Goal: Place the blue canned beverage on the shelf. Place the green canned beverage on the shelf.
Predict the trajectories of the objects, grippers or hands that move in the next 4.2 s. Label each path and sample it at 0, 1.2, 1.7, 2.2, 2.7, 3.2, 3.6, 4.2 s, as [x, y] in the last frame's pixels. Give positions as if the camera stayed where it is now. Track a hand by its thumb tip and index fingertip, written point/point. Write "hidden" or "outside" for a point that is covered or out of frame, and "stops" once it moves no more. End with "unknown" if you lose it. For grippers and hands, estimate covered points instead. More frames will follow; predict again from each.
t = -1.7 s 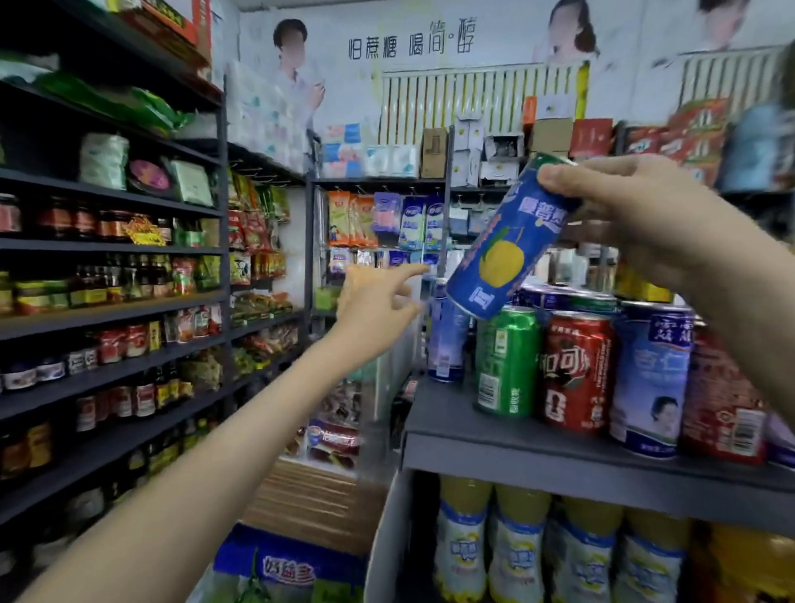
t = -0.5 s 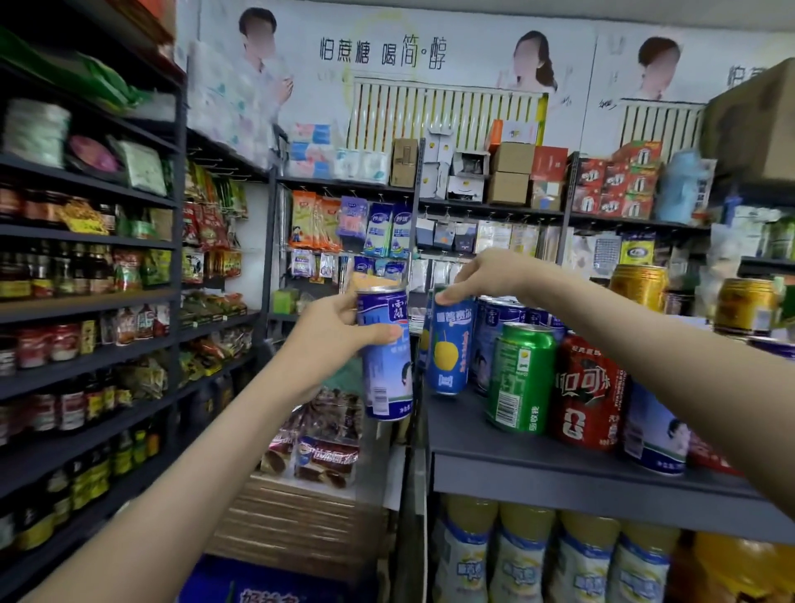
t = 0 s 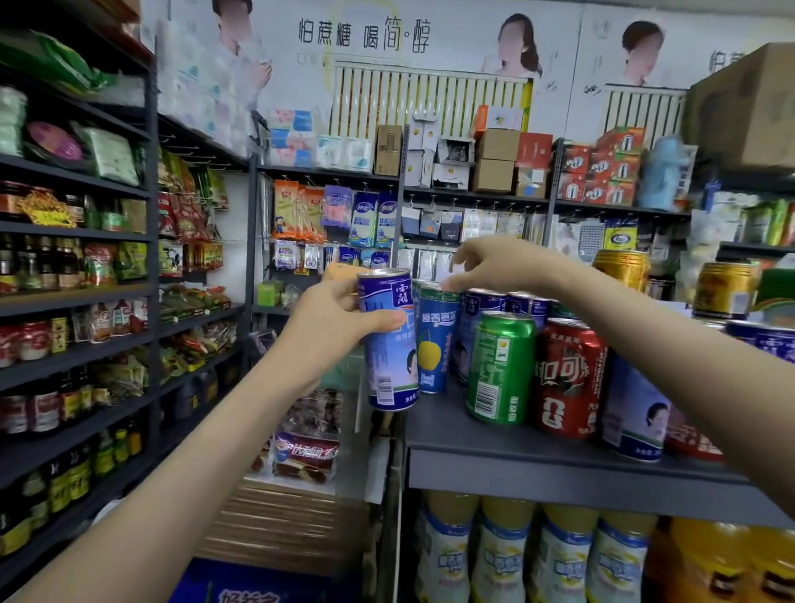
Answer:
blue almond drink can: [390, 341] [600, 264] [514, 327] [488, 351] [468, 322] stops
green Sprite can: [502, 368] [502, 370] [428, 362] [447, 379] [697, 462] outside outside outside
left hand: [400, 323]/[391, 287] [546, 362]/[504, 322] [466, 359]/[421, 302] [472, 369]/[442, 323] outside/[742, 418] outside outside outside
right hand: [436, 281]/[452, 264] [630, 191]/[611, 212] [507, 260]/[513, 269] [474, 313]/[506, 303] outside/[731, 458] outside outside outside

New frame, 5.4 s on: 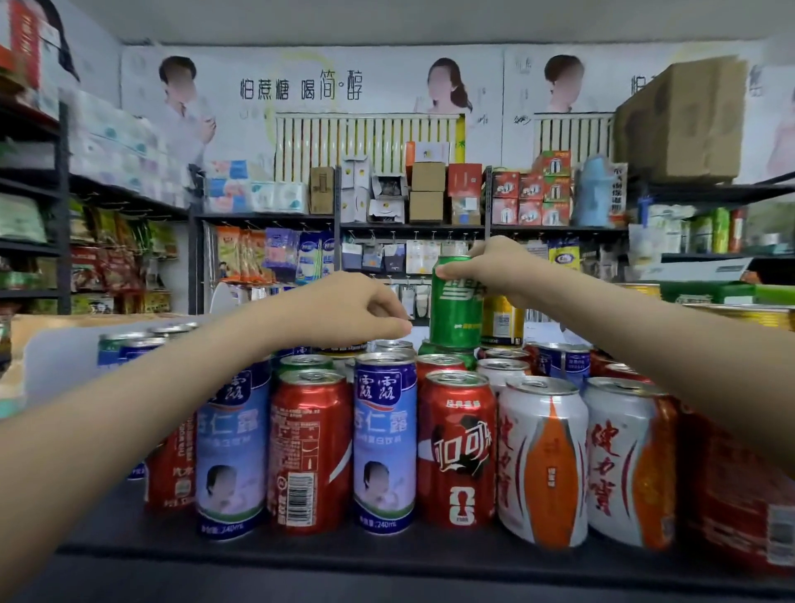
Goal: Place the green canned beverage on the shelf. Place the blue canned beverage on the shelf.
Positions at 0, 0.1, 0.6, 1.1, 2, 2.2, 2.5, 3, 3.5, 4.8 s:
left hand: [418, 327]/[414, 326] [419, 337]/[415, 336] [433, 344]/[427, 350] [447, 377]/[435, 364] [719, 330]/[655, 300] outside outside outside outside outside
right hand: [429, 273]/[453, 274] [423, 272]/[447, 276] [431, 282]/[450, 278] [439, 301]/[461, 269] [693, 316]/[684, 261] outside outside outside outside outside

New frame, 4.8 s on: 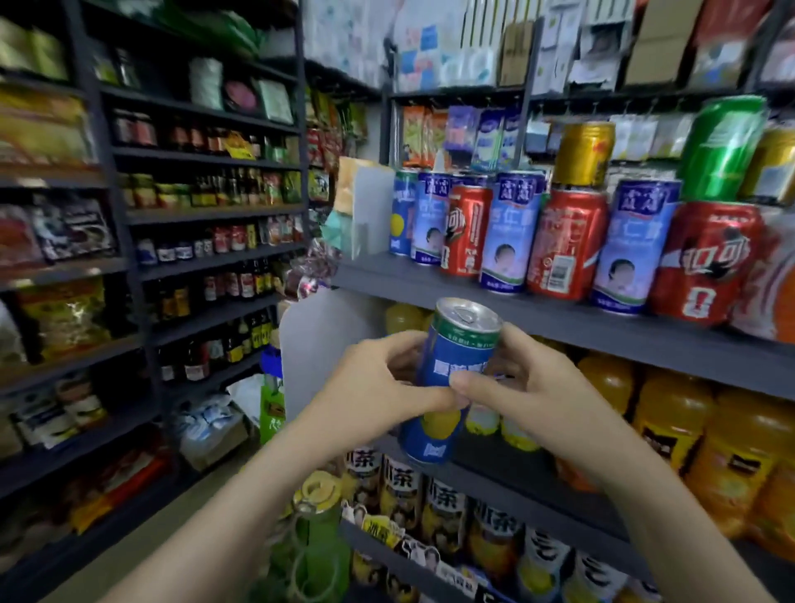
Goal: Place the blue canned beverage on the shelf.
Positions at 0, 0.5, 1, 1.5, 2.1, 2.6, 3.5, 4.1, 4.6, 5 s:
blue can with yellow fruit picture: [448, 379] [363, 205] [396, 218] [397, 195] [393, 212] stops
left hand: [464, 395]/[465, 348] [372, 190]/[370, 185] [399, 211]/[392, 201] [408, 198]/[384, 152] [599, 204]/[597, 149] outside outside outside outside outside
right hand: [455, 376]/[446, 322] [367, 225]/[384, 196] [405, 237]/[412, 214] [425, 237]/[431, 209] [608, 263]/[613, 224] outside outside outside outside outside

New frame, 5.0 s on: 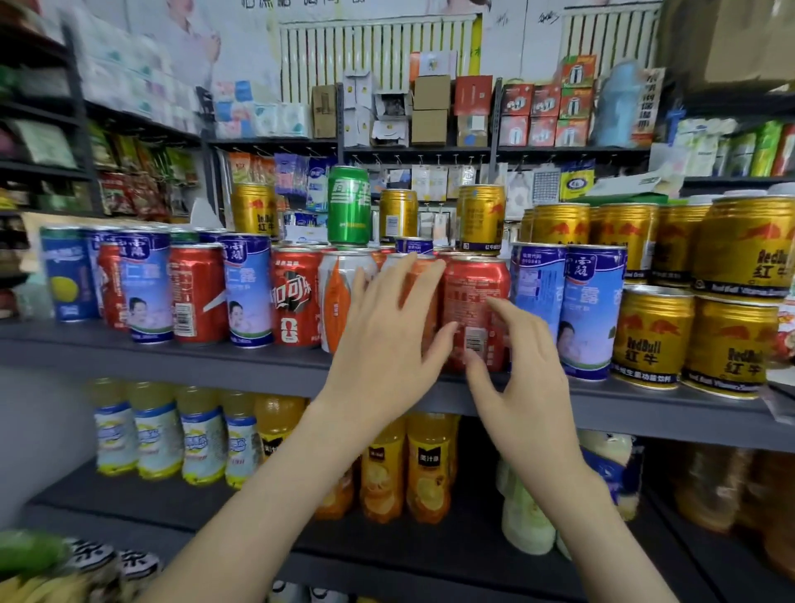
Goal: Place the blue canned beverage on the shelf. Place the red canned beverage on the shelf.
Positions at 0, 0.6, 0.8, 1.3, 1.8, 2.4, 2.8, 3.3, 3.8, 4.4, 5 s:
blue can with yellow fruit picture: [164, 238] [164, 238] [164, 238] [164, 238] [164, 238] [178, 246] [155, 228] [13, 162] outside [4, 278] outside
blue almond drink can: [148, 286] [148, 286] [148, 286] [148, 286] [148, 286] [148, 286] [148, 286] [148, 286] [148, 286] [148, 286] [128, 287]
left hand: [452, 319]/[437, 260] [108, 340]/[105, 301] [50, 334]/[41, 287] [69, 285]/[71, 236] [104, 254]/[121, 225] [33, 227]/[85, 210] [67, 234]/[85, 212] outside [11, 296]/[19, 277] [43, 286]/[13, 249] [100, 305]/[81, 254]
right hand: [467, 349]/[487, 296] [139, 339]/[155, 287] [78, 339]/[87, 288] [119, 282]/[118, 236] [60, 207]/[113, 202] [145, 240]/[197, 235] [139, 202]/[177, 202] outside/[36, 103] outside [96, 252]/[111, 204] [96, 263]/[110, 242]

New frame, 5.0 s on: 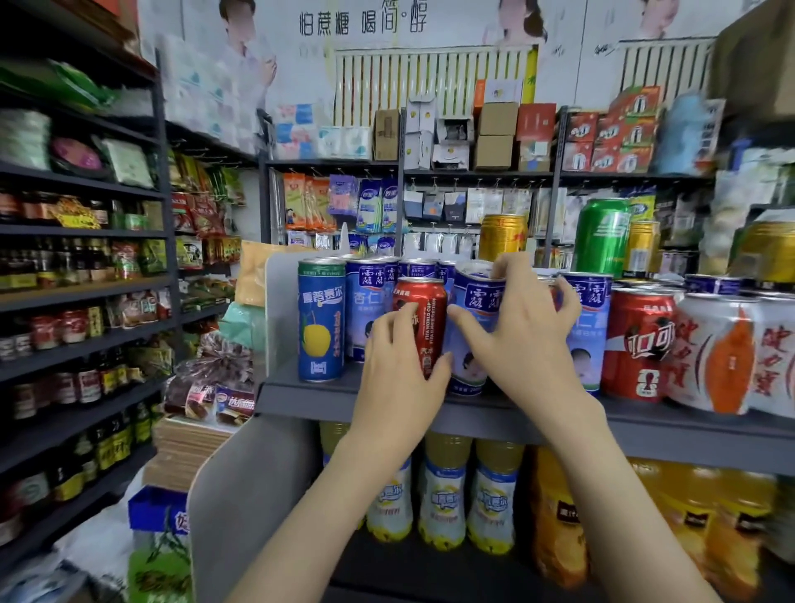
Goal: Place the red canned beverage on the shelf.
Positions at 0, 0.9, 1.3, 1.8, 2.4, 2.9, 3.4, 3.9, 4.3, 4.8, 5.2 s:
blue almond drink can: [473, 328] [441, 311] [412, 313] [411, 303] stops
red Coca-Cola can: [421, 326] [366, 333] [351, 344] [392, 352] [504, 419] [471, 383] [472, 364] [359, 367] [293, 373] [316, 371] [447, 395]
blue almond drink can: [588, 329] [588, 329] [588, 329] [588, 329] [588, 329] [588, 329] [594, 336] [522, 305] [383, 322] [369, 316] [369, 316]
left hand: [445, 349]/[415, 291] [401, 339]/[344, 275] [379, 347]/[326, 287] [418, 356]/[370, 292] [525, 427]/[506, 381] [508, 385]/[487, 356] [513, 368]/[485, 335] [383, 375]/[368, 335] [319, 383]/[299, 344] [321, 377]/[321, 340] [491, 416]/[460, 363]
right hand: [454, 303]/[488, 281] [417, 277]/[449, 275] [394, 285]/[422, 262] [412, 335]/[416, 302] [508, 464]/[503, 402] [612, 285]/[633, 231] [581, 309]/[617, 283] [502, 264]/[536, 210] [362, 287]/[401, 256] [346, 300]/[378, 272] [439, 388]/[439, 340]

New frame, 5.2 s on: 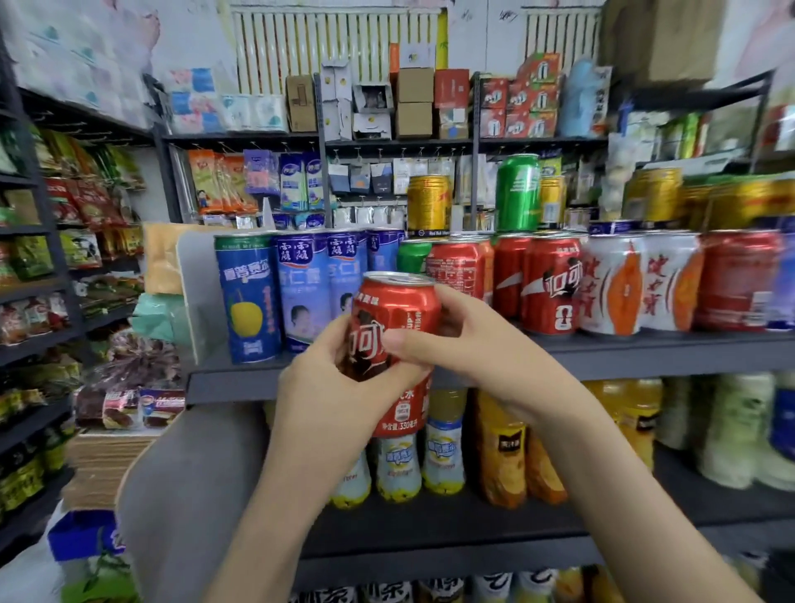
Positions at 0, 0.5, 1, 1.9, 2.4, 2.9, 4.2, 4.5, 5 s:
red Coca-Cola can: [393, 353] [646, 355] [724, 196] [645, 159] [685, 176] outside outside outside outside
white and orange Jianlibao can: [670, 280] [670, 280] [670, 280] [670, 280] [670, 280] [670, 280] [670, 280] [688, 279] [724, 264]
left hand: [435, 361]/[402, 317] [694, 365]/[644, 312] [636, 216]/[637, 198] [575, 250]/[564, 226] [714, 190]/[650, 173] outside [753, 268]/[730, 216] [721, 250]/[680, 211] [760, 262]/[732, 222]
right hand: [383, 342]/[378, 299] [645, 345]/[612, 300] [752, 177]/[698, 162] [655, 135]/[633, 133] [699, 151]/[662, 151] outside/[790, 239] outside outside outside

